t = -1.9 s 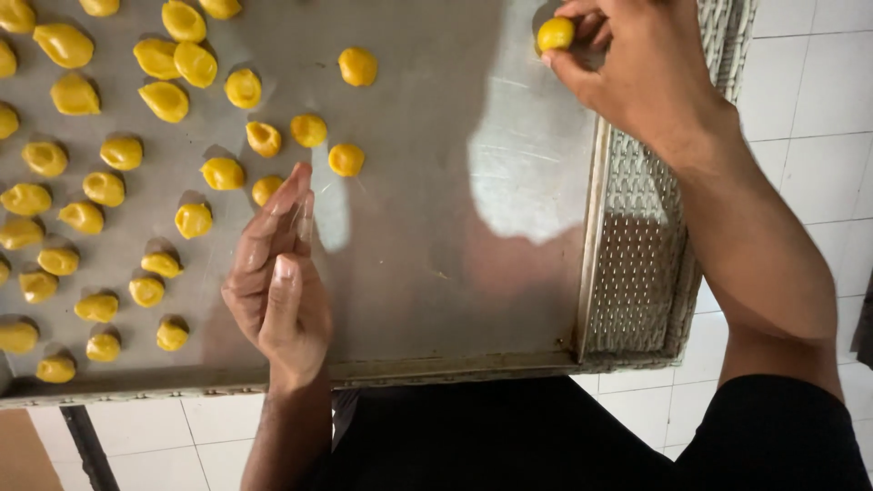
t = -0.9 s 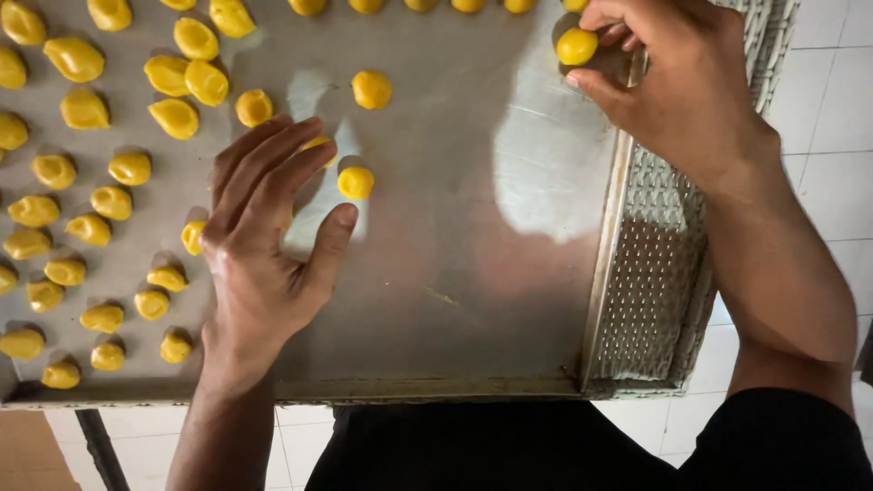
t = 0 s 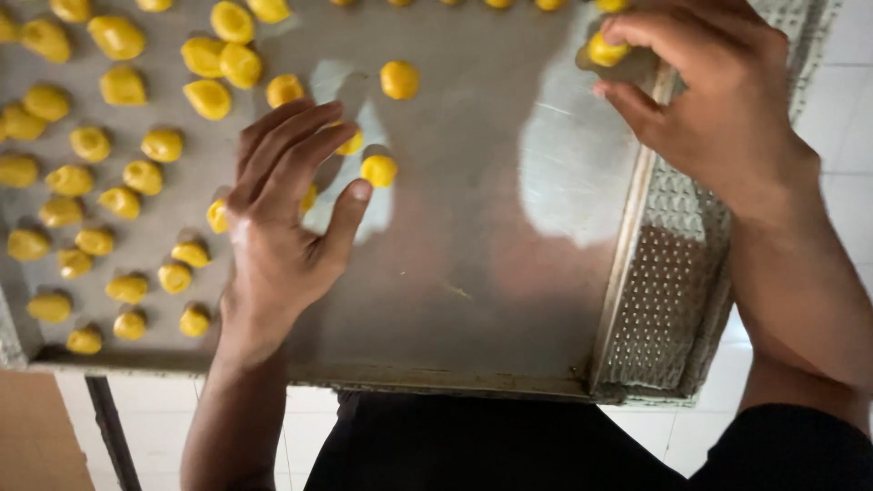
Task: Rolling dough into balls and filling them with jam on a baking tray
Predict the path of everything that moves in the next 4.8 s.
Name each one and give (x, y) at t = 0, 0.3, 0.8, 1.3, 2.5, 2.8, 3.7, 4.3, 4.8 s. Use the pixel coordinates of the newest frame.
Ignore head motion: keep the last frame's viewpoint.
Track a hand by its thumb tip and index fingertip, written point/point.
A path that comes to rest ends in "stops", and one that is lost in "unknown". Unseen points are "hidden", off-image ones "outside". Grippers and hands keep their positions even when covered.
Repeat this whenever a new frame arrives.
smooth oval yellow dough ball: (607, 48) (544, 48) stops
yellow dough piece: (398, 79) (398, 79) (371, 106) (268, 200) (265, 344) (220, 363) (274, 343) (249, 384) (242, 398)
small dimpled yellow dough ball: (378, 170) (357, 174) (303, 217) (222, 275) stops
left hand: (372, 174)/(352, 133) (384, 205)/(380, 152) (331, 177)/(325, 181) (163, 119)/(160, 117) (172, 258)/(231, 172) (93, 294)/(162, 161) (203, 261)/(282, 144) (214, 274)/(281, 197) (199, 323)/(255, 268)
right hand: (598, 78)/(606, 30) (459, 110)/(429, 80) (404, 97)/(368, 86) (320, 181)/(285, 141) (228, 66)/(205, 31) unknown

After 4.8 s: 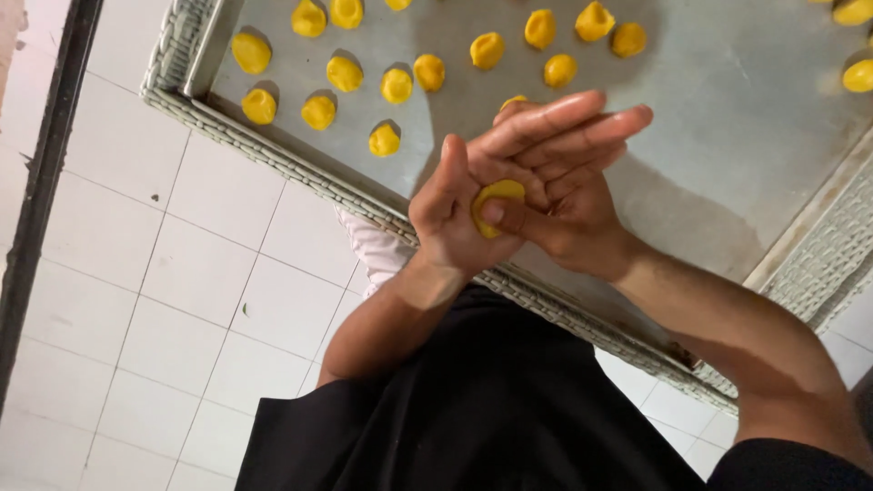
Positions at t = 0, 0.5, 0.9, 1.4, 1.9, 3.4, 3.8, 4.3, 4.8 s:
yellow dough piece: (498, 207) (509, 251) (506, 233) (500, 230) (508, 223) (503, 242) (515, 249) (521, 259) (522, 263)
left hand: (457, 136)/(593, 105) (456, 200)/(607, 183) (463, 173)/(614, 159) (495, 177)/(600, 146) (492, 175)/(614, 151) (424, 204)/(565, 78) (433, 230)/(582, 92) (433, 245)/(595, 110) (442, 246)/(610, 128)
right hand: (496, 217)/(494, 145) (495, 257)/(489, 201) (509, 229)/(513, 163) (514, 215)/(506, 153) (506, 233)/(504, 169) (509, 260)/(498, 218) (508, 261)/(494, 226) (520, 259)/(507, 218) (524, 254)/(523, 186)

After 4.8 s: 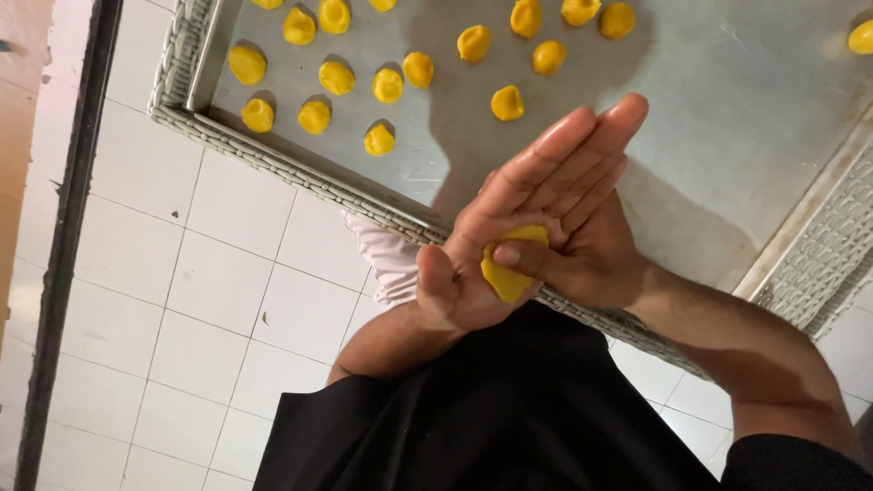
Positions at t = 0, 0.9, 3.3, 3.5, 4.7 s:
yellow dough piece: (513, 262) (509, 265) (560, 160) (554, 167) (547, 172)
dark brown jam ball: hidden hidden hidden (593, 174) (560, 184)
left hand: (426, 247)/(587, 121) (422, 258)/(571, 121) (515, 65)/(633, 15) (505, 67)/(640, 7) (469, 92)/(582, 38)
right hand: (519, 254)/(512, 185) (537, 257)/(519, 234) unknown

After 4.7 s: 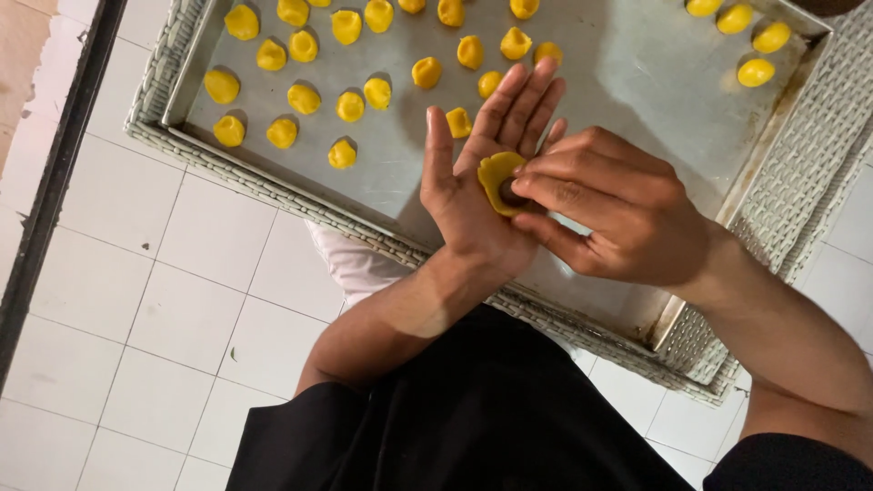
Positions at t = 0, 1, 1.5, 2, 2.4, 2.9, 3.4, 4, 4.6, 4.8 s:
yellow dough piece: (502, 183) (506, 175) (514, 165) (527, 155) (570, 128) (575, 154) (566, 149) (567, 148) (571, 158) (575, 169)
dark brown jam ball: (513, 191) hidden hidden hidden (567, 140) (578, 160) (567, 145) (569, 147) (571, 157) (573, 170)
left hand: (431, 115)/(526, 69) (427, 123)/(511, 88) (432, 122)/(512, 87) (448, 125)/(519, 85) (550, 171)/(549, 93) (573, 181)/(574, 116) (559, 168)/(564, 126) (563, 176)/(560, 133) (571, 182)/(576, 143) (581, 192)/(587, 154)
right hand: (518, 212)/(515, 186) (521, 189)/(521, 158) (521, 184)/(526, 139) (519, 194)/(514, 141) (600, 142)/(563, 108) (609, 146)/(575, 133) (576, 184)/(612, 124) (588, 158)/(626, 133) (590, 165)/(636, 135) (599, 184)/(634, 131)

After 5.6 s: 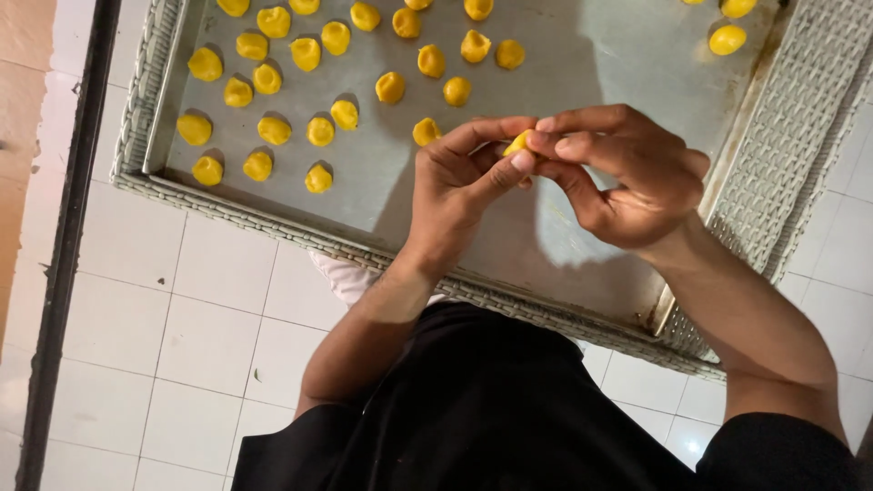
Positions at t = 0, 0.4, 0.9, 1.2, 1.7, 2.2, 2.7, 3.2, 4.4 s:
yellow dough piece: (521, 146) (528, 152) (532, 158) (538, 154) (560, 132) (538, 139) (528, 143) (544, 140) (538, 141)
dark brown jam ball: hidden hidden hidden (529, 160) (561, 130) (535, 137) hidden hidden hidden
left hand: (524, 164)/(527, 129) (528, 164)/(527, 135) (514, 155)/(519, 135) (504, 146)/(526, 128) (563, 170)/(539, 113) (548, 160)/(528, 132) (534, 167)/(498, 150) (538, 166)/(543, 132) (522, 152)/(532, 113)
right hand: (530, 155)/(559, 146) (528, 166)/(563, 137) (530, 171)/(573, 123) (543, 160)/(562, 124) (583, 115)/(572, 98) (555, 169)/(552, 124) (538, 173)/(556, 142) (551, 159)/(566, 134) (524, 157)/(553, 118)

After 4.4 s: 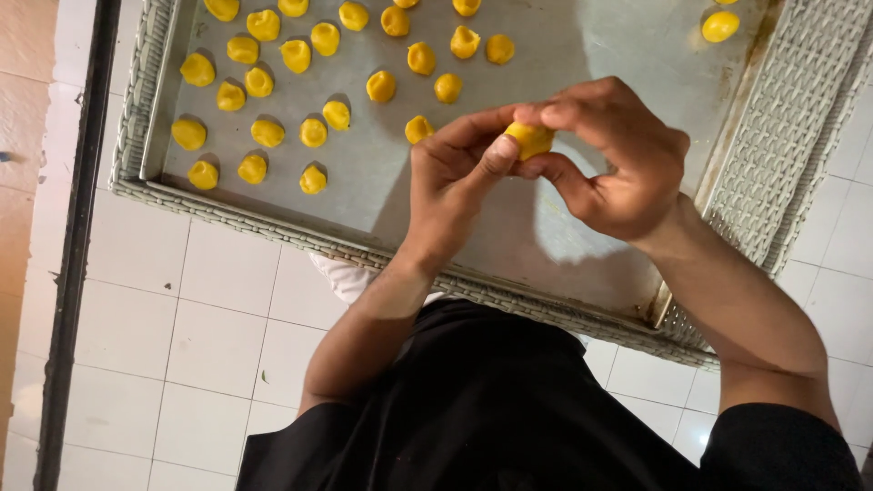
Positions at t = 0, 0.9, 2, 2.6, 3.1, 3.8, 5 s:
yellow dough piece: (528, 139) (535, 157) (551, 165) (551, 170) (556, 171) (570, 183) (568, 182)
left hand: (512, 151)/(521, 112) (508, 152)/(541, 140) (532, 174)/(561, 143) (533, 178)/(559, 150) (540, 175)/(570, 146) (549, 181)/(575, 158) (550, 188)/(580, 167)
right hand: (515, 155)/(540, 116) (503, 191)/(522, 127) (529, 187)/(572, 147) (530, 192)/(555, 143) (549, 188)/(569, 149) (541, 192)/(581, 176) (543, 193)/(585, 181)

